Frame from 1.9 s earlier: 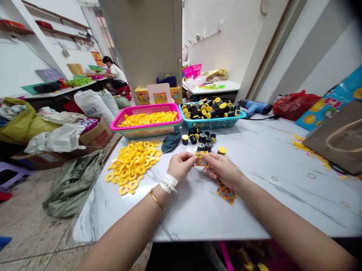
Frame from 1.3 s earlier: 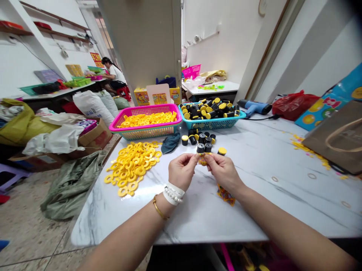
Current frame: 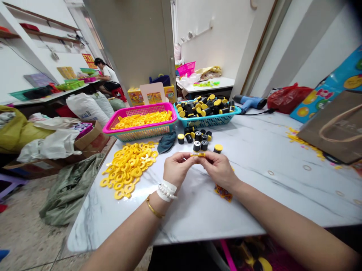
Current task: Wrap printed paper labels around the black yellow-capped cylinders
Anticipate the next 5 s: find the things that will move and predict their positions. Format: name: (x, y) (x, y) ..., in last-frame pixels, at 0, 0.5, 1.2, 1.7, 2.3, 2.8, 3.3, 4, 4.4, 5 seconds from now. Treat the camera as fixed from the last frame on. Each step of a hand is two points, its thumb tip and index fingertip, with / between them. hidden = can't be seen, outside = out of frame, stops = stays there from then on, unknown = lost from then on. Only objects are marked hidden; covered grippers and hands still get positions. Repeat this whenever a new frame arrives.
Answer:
printed orange paper label: (199, 156) (198, 154) (192, 153) (193, 154) (189, 159) (190, 159) (192, 157) (196, 167) (198, 165) hidden
black yellow-capped cylinder: (218, 149) (218, 149) (204, 146) (200, 152) (195, 158) (195, 159) (194, 158) (198, 167) (199, 165) hidden
left hand: (198, 155)/(193, 154) (200, 156)/(197, 158) (189, 152)/(190, 152) (190, 152)/(190, 154) (200, 162)/(198, 161) (195, 159)/(195, 159) (200, 162)/(199, 155) (195, 153)/(200, 165) (197, 153)/(201, 163) (208, 163)/(204, 168)
right hand: (197, 158)/(194, 160) (197, 157)/(196, 164) (210, 145)/(205, 141) (202, 154)/(203, 148) (196, 166)/(193, 158) (198, 165)/(195, 157) (200, 159)/(198, 158) (201, 166)/(199, 161) (197, 166)/(195, 157) unknown

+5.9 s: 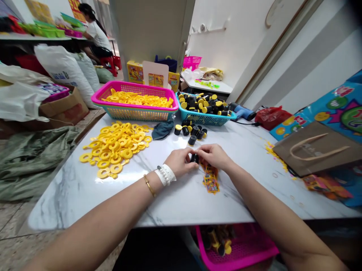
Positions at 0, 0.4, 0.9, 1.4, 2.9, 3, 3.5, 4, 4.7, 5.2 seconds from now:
printed orange paper label: hidden hidden hidden (197, 167) (200, 150) (199, 148) (188, 145) (187, 147) (184, 143) (185, 145)
left hand: (200, 165)/(197, 154) (196, 160)/(195, 155) (201, 154)/(196, 154) (198, 158)/(198, 159) (198, 145)/(197, 149) (200, 148)/(197, 148) (190, 143)/(187, 145) (187, 144)/(185, 146) (181, 140)/(184, 141) (184, 143)/(185, 143)
right hand: (197, 150)/(198, 155) (215, 184)/(210, 181) (199, 154)/(195, 153) (197, 161)/(200, 166) (205, 145)/(206, 160) (202, 148)/(202, 159) (197, 158)/(196, 149) (198, 150)/(192, 147) (195, 155)/(193, 145) (196, 152)/(192, 143)

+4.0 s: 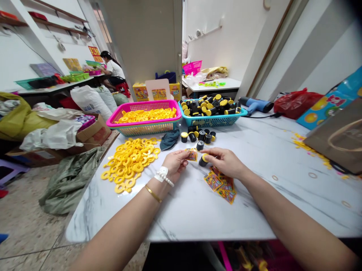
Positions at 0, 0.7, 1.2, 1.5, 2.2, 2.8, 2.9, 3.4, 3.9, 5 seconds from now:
black yellow-capped cylinder: (204, 160) (201, 161) (200, 159) (202, 158) (199, 162) (207, 160) (213, 159) (283, 225) (213, 175) (199, 183)
right hand: (205, 157)/(199, 155) (203, 162)/(200, 152) (203, 159)/(198, 150) (204, 153)/(199, 154) (199, 167)/(194, 157) (206, 163)/(201, 153) (215, 164)/(206, 151) (282, 236)/(265, 210) (212, 184)/(209, 171) (198, 187)/(190, 181)

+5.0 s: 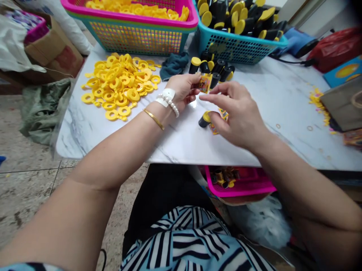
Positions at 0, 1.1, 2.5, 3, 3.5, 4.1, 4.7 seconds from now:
black yellow-capped cylinder: (205, 120) (205, 120) (214, 77) (211, 80) (214, 80) (215, 83) (209, 82)
printed orange paper label: (205, 83) (204, 86) (199, 81) (197, 83) (198, 82) (203, 81) (203, 82)
left hand: (202, 75)/(205, 80) (205, 77)/(204, 80) (196, 73)/(196, 74) (197, 75)/(199, 75) (195, 75)/(198, 73) (206, 67)/(199, 74) (220, 81)/(208, 84)
right hand: (210, 117)/(201, 110) (239, 151)/(231, 146) (220, 75)/(220, 66) (215, 82)/(218, 72) (217, 78)/(218, 73) (214, 85)/(217, 73) (212, 88)/(217, 66)

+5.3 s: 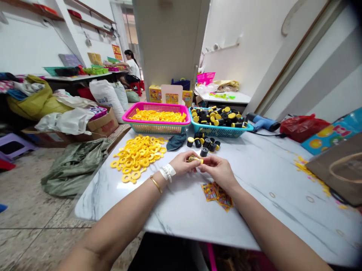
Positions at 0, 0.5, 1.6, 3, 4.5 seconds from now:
black yellow-capped cylinder: (197, 160) (193, 159) (218, 175) (208, 177) (208, 177)
printed orange paper label: (194, 160) (192, 159) (218, 177) (207, 178) (207, 178)
black yellow-capped cylinder: (204, 152) (204, 152) (204, 152) (196, 164) (191, 159)
black yellow-capped cylinder: hidden hidden hidden (204, 150) (200, 159)
left hand: (205, 160)/(201, 161) (205, 157)/(199, 162) (210, 164)/(205, 167) (194, 156)/(194, 158) (191, 160)/(193, 156)
right hand: (198, 165)/(200, 162) (198, 163)/(200, 164) (213, 171)/(212, 166) (194, 169)/(193, 164) (199, 161)/(196, 156)

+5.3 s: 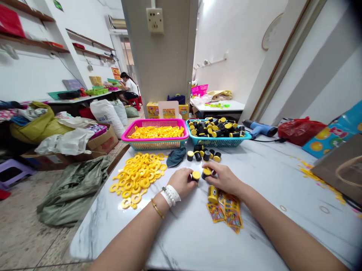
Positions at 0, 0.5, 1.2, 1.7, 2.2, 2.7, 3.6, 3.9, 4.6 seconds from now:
black yellow-capped cylinder: hidden (207, 155) (207, 157) (215, 155) (197, 165) (200, 166) (199, 197) (195, 199) (189, 193)
left hand: (195, 182)/(194, 178) (199, 185)/(195, 181) (195, 184)/(196, 177) (191, 166)/(190, 160) (193, 165)/(197, 157) (197, 169)/(202, 159) (200, 204)/(203, 179) (199, 212)/(196, 179) (183, 176)/(188, 193)
right hand: (209, 177)/(203, 169) (211, 175)/(209, 168) (207, 161)/(205, 154) (209, 157)/(213, 152) (199, 169)/(200, 166) (202, 171)/(202, 168) (199, 197)/(196, 195) (200, 201)/(193, 197) (193, 200)/(194, 189)

